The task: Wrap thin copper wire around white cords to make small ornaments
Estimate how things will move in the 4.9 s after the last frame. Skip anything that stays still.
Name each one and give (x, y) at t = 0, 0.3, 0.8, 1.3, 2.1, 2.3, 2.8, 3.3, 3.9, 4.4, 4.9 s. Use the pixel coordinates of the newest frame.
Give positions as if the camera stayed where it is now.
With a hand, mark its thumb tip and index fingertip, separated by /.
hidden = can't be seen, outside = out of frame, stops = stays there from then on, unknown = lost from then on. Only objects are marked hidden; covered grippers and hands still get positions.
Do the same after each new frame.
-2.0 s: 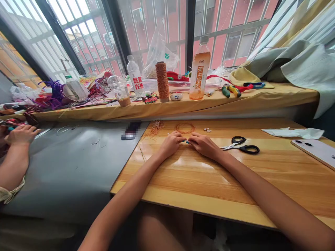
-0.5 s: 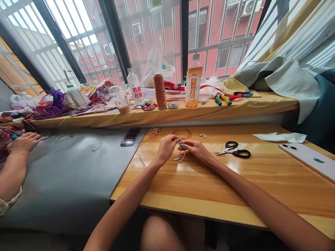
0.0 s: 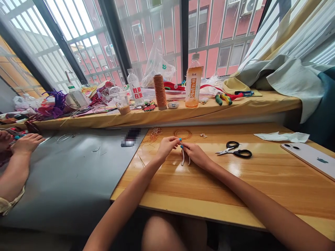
white cord: (185, 155) (184, 156) (186, 151) (183, 148) (204, 136) (206, 135) (206, 135) (205, 136) (227, 132) hidden hidden
left hand: (180, 141)/(182, 143) (182, 143)/(182, 145) (184, 143)/(184, 143) (183, 144)/(183, 145) (178, 137)/(181, 136) (180, 139)/(181, 139) (181, 132)/(181, 133) (177, 128)/(178, 129) (162, 102)/(152, 95) (172, 110)/(172, 103) (180, 130)/(180, 131)
right hand: (182, 145)/(178, 151) (181, 148)/(178, 149) (185, 145)/(183, 151) (185, 149)/(177, 147) (204, 132)/(198, 133) (205, 131)/(200, 132) (205, 130)/(200, 133) (204, 130)/(198, 133) (230, 133)/(229, 135) (227, 134)/(226, 137) (219, 132)/(224, 136)

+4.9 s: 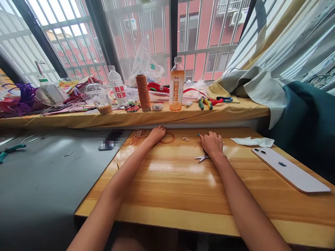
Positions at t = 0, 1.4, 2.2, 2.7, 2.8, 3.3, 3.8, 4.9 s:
coil of copper wire: (167, 137) (162, 155) (164, 152) (164, 146) (163, 144) (156, 142) (150, 141) (150, 143)
left hand: (164, 133)/(164, 134) (161, 142)/(160, 145) (158, 149)/(162, 144) (153, 144)/(156, 144) (152, 143)/(155, 143) (146, 139)/(150, 138) (141, 134)/(148, 134) (148, 135)/(150, 133)
right hand: (200, 136)/(205, 139) (164, 141)/(161, 143) (172, 143)/(171, 141) (177, 139)/(174, 135) (178, 139)/(174, 135) (179, 139)/(176, 137) (177, 140)/(174, 142) (171, 136)/(167, 141)

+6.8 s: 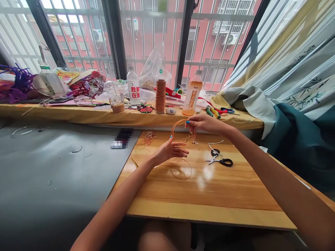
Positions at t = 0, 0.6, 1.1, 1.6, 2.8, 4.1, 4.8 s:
coil of copper wire: (183, 132) (198, 122) (177, 138) stops
single copper wire strand: (181, 169) (181, 169) (182, 172) (180, 171) (171, 161) (193, 131) (186, 138)
left hand: (174, 137)/(187, 145) (179, 151)/(185, 148) (187, 170)/(188, 159) (177, 162)/(176, 159) (168, 153)/(168, 152) (182, 128)/(182, 134) (184, 146)/(182, 150)
right hand: (185, 123)/(186, 128) (201, 113)/(201, 118) (176, 131)/(176, 134) (183, 136)/(182, 135) (199, 132)/(196, 135) (197, 132)/(195, 136) (190, 141)/(181, 142)

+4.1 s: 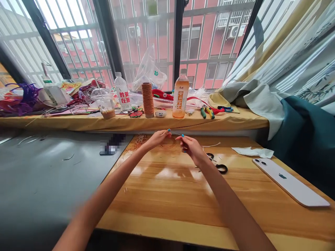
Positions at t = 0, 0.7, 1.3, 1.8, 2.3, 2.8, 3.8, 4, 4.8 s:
white cord: (208, 146) (208, 146) (189, 151) (164, 157) (165, 162) (162, 155) (167, 159) (169, 159) (165, 153)
single copper wire strand: (177, 134) (167, 143) (149, 140) (154, 142) (156, 142) (157, 142) (160, 148) (167, 145) (161, 153)
left hand: (168, 131)/(171, 137) (165, 152)/(165, 156) (152, 142)/(153, 146) (160, 148)/(163, 144) (159, 148)/(162, 148) (159, 149)/(161, 149) (161, 150)/(160, 147) (162, 151)/(161, 149) (162, 155)/(164, 158)
right hand: (180, 136)/(178, 140) (170, 146)/(162, 147) (210, 148)/(209, 149) (162, 148)/(164, 150) (161, 152)/(163, 157) (163, 154)/(159, 156) (160, 151)/(161, 157) (163, 147)/(165, 155) (164, 147)/(165, 153)

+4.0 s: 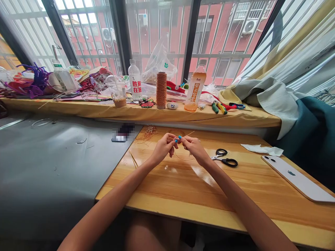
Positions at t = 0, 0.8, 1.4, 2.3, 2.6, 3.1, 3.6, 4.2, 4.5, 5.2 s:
white cord: (187, 148) (182, 143) (179, 146) (182, 141) (183, 139) (181, 144) (180, 149) (186, 143) (182, 148) (182, 146)
single copper wire strand: (187, 135) (179, 142) hidden hidden (180, 142) hidden hidden (183, 145) (182, 146) (181, 148)
left hand: (178, 141)/(177, 139) (176, 145)/(178, 148) (179, 148)/(178, 148) (179, 147)/(176, 147) (179, 149)/(180, 149) (182, 151)/(180, 152) (176, 146)/(174, 148) (181, 146)/(183, 148) (177, 148)/(177, 150) (179, 150)/(182, 152)
right hand: (180, 137)/(180, 145) (181, 137)/(180, 143) (178, 143)/(178, 148) (178, 145)/(178, 150) (184, 137)/(183, 139) (178, 144)/(181, 147) (177, 148)/(181, 152) (184, 137)/(184, 140) (177, 147)/(181, 150) (181, 140)/(180, 146)

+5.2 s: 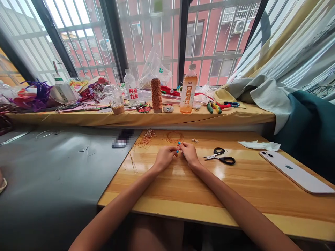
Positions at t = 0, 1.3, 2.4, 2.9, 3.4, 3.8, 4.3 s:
white cord: (178, 148) (179, 142) (189, 164) (179, 139) (174, 139) (174, 144) (173, 149)
single copper wire strand: (178, 150) hidden (184, 160) (178, 148) hidden hidden hidden
left hand: (177, 151)/(180, 153) (176, 148)/(176, 155) (180, 162)/(182, 166) (179, 148)/(178, 154) (171, 146)/(170, 153) (169, 153)/(173, 154) (173, 152)/(175, 152)
right hand: (177, 142)/(177, 148) (177, 144)/(178, 151) (179, 154)/(184, 161) (177, 146)/(178, 150) (178, 148)/(176, 151) (174, 152)/(172, 152) (174, 146)/(175, 152)

